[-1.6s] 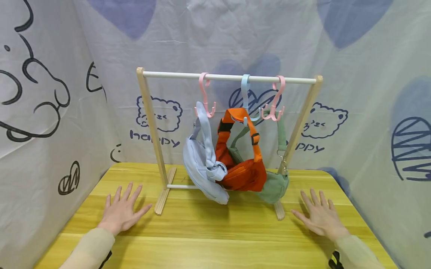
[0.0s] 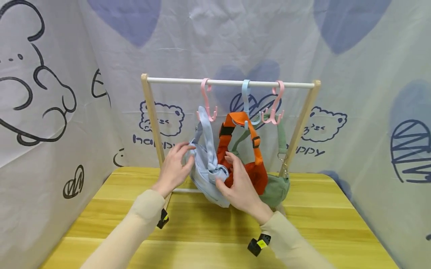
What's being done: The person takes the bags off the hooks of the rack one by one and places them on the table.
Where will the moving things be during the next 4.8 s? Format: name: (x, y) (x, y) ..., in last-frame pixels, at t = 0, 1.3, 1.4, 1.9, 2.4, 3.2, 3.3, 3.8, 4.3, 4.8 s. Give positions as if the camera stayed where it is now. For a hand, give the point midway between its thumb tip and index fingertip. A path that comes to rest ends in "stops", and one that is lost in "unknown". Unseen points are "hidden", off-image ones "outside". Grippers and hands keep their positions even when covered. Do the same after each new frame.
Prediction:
light blue waist bag: (208, 174) (204, 182) (204, 184) (205, 191) (207, 185) (204, 185) (204, 185) (204, 186) (200, 188) (198, 186)
left hand: (194, 151) (189, 117) (190, 112) (197, 113) (195, 118) (196, 119) (195, 119) (197, 122) (197, 122) (191, 118)
right hand: (219, 164) (210, 163) (210, 163) (215, 163) (213, 153) (211, 139) (210, 138) (206, 136) (205, 126) (205, 125)

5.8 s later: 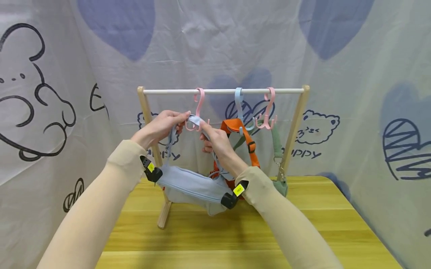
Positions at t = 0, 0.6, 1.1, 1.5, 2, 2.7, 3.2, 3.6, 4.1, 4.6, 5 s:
light blue waist bag: (195, 188) (193, 186) (193, 186) (195, 187) (194, 185) (193, 184) (188, 188) (184, 193) (184, 198) (182, 204) (181, 213)
left hand: (187, 122) (190, 121) (189, 122) (189, 122) (189, 121) (189, 122) (192, 126) (190, 128) (189, 136) (185, 140) (177, 147)
right hand: (201, 132) (197, 130) (197, 127) (196, 126) (196, 126) (195, 129) (204, 154) (208, 171) (198, 195) (200, 196) (201, 200)

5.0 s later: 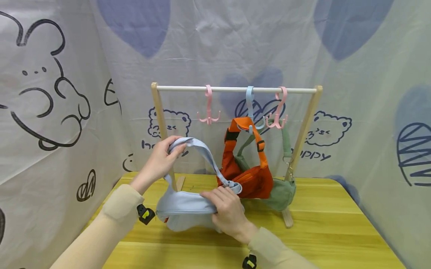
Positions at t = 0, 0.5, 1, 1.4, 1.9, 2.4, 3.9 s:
light blue waist bag: (189, 208) (186, 215) (185, 217) (186, 215) (188, 212) (185, 215) (178, 223)
left hand: (187, 143) (174, 156) (176, 178) (179, 200) (174, 204) (168, 200) (152, 190)

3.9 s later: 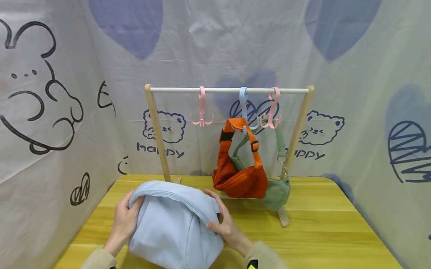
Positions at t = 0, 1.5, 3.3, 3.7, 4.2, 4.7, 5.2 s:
light blue waist bag: (174, 224) (157, 241) (142, 240) stops
left hand: (148, 192) (139, 221) (126, 213) (131, 200) (154, 187) (179, 174) (197, 163)
right hand: (203, 200) (189, 216) (178, 219) (181, 215) (194, 204) (212, 192) (226, 175)

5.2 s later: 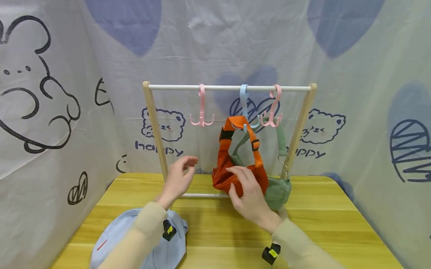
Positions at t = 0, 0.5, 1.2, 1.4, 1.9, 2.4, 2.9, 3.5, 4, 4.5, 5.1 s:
orange waist bag: (242, 178) (242, 178) (241, 180) (241, 180) (242, 180) (242, 181) (241, 184) (232, 187) (222, 190) (226, 190) (228, 191)
light blue plastic hook: (244, 109) (244, 109) (244, 109) (244, 109) (244, 109) (244, 109) (244, 109) (230, 110) (217, 110) (219, 110) (225, 110)
left hand: (196, 162) (207, 154) (220, 152) (223, 152) (224, 156) (223, 159) (225, 162) (212, 165) (200, 168) (201, 166) (204, 134)
right hand: (226, 175) (242, 155) (245, 140) (245, 136) (240, 129) (241, 131) (241, 132) (233, 134) (218, 133) (225, 130) (231, 130)

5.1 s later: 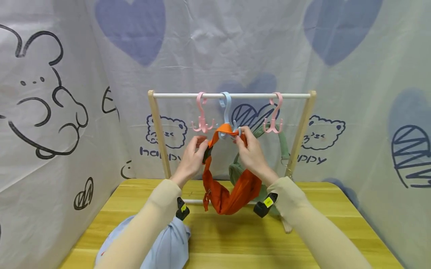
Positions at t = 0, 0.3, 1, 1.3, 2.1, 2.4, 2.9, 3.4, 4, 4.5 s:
orange waist bag: (230, 196) (230, 196) (225, 196) (224, 197) (225, 202) (225, 204) (226, 205) (227, 204) (228, 204) (231, 201)
left hand: (206, 140) (215, 138) (213, 136) (218, 135) (218, 138) (218, 139) (219, 140) (218, 141) (216, 145) (219, 141)

